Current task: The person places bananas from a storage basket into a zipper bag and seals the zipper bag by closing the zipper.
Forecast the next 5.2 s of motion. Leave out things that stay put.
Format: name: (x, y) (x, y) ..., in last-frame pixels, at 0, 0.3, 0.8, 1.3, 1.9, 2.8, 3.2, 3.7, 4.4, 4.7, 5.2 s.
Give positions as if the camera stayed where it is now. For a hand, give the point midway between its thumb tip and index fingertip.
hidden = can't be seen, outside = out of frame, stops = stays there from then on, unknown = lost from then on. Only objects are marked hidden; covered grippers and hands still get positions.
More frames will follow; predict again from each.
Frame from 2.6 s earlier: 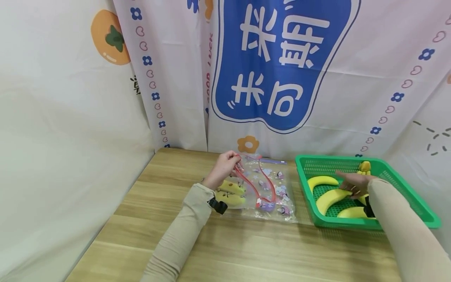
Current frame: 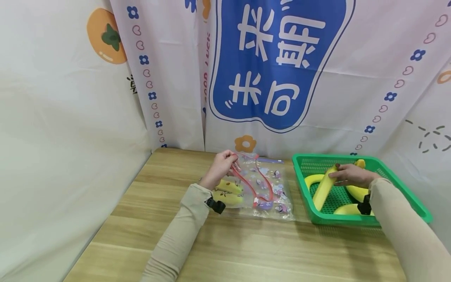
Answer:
single yellow banana: (324, 189) (326, 183) (325, 177) (309, 177) (287, 181) (270, 182) (264, 180) (260, 180) (256, 181) (252, 182) (246, 181)
right hand: (322, 174) (325, 167) (321, 160) (306, 159) (287, 164) (272, 168) (267, 171) (263, 173) (259, 179) (256, 181) (253, 182)

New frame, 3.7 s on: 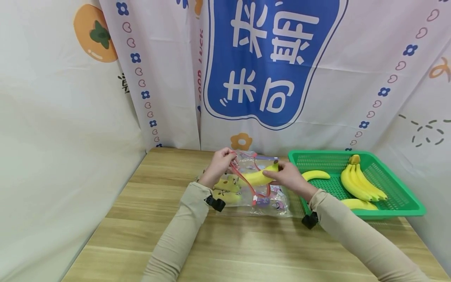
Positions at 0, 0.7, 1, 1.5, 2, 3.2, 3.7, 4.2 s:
clear cartoon bag with red zipper: (239, 183) (239, 184) (239, 183) (237, 182) (237, 182) (236, 182) (233, 181) (230, 180)
single yellow banana: (256, 179) (252, 180) (248, 180) (242, 179) (237, 179) (228, 176) (223, 175) (220, 175)
left hand: (230, 155) (231, 155) (232, 155) (231, 154) (232, 153) (229, 151) (227, 151) (221, 149)
right hand: (259, 171) (255, 177) (252, 179) (249, 180) (248, 182) (245, 194) (244, 188) (244, 188)

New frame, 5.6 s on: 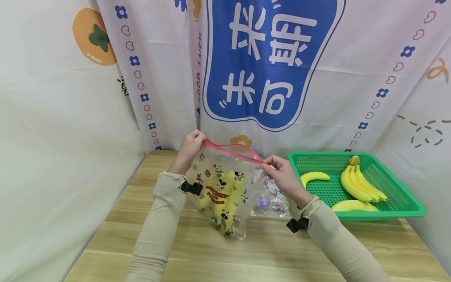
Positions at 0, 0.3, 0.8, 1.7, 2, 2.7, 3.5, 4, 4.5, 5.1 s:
clear cartoon bag with red zipper: (227, 186) (231, 184) (242, 181) (241, 179) (241, 180) (241, 182) (245, 184) (248, 186) stops
left hand: (199, 138) (200, 140) (205, 144) (202, 139) (207, 142) (210, 147) (244, 147) (259, 146) (256, 151) (263, 150)
right hand: (255, 167) (262, 159) (269, 146) stops

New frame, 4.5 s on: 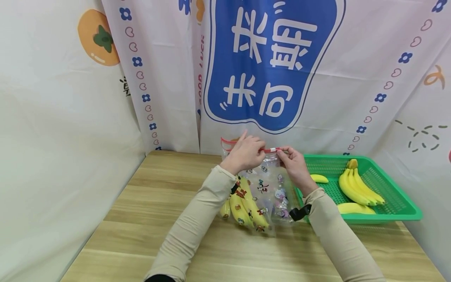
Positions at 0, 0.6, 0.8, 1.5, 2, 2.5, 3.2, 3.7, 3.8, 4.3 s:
left hand: (256, 152) (263, 152) (265, 153) (265, 154) (259, 154) (260, 155) (253, 154) (247, 153) (246, 153) (242, 153)
right hand: (270, 151) (270, 151) (269, 151) (270, 152) (274, 151) (271, 151) (274, 151) (278, 152) stops

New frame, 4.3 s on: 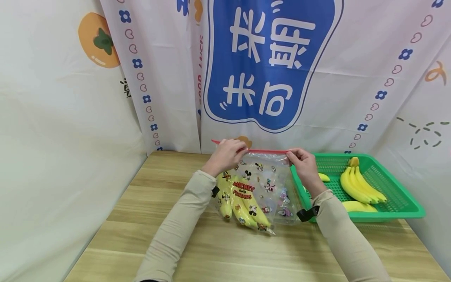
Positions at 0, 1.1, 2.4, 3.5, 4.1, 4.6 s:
left hand: (242, 152) (231, 151) (218, 149) (211, 148) (213, 151) (215, 149)
right hand: (280, 153) (284, 154) (287, 155) (290, 154) (290, 153) (286, 157)

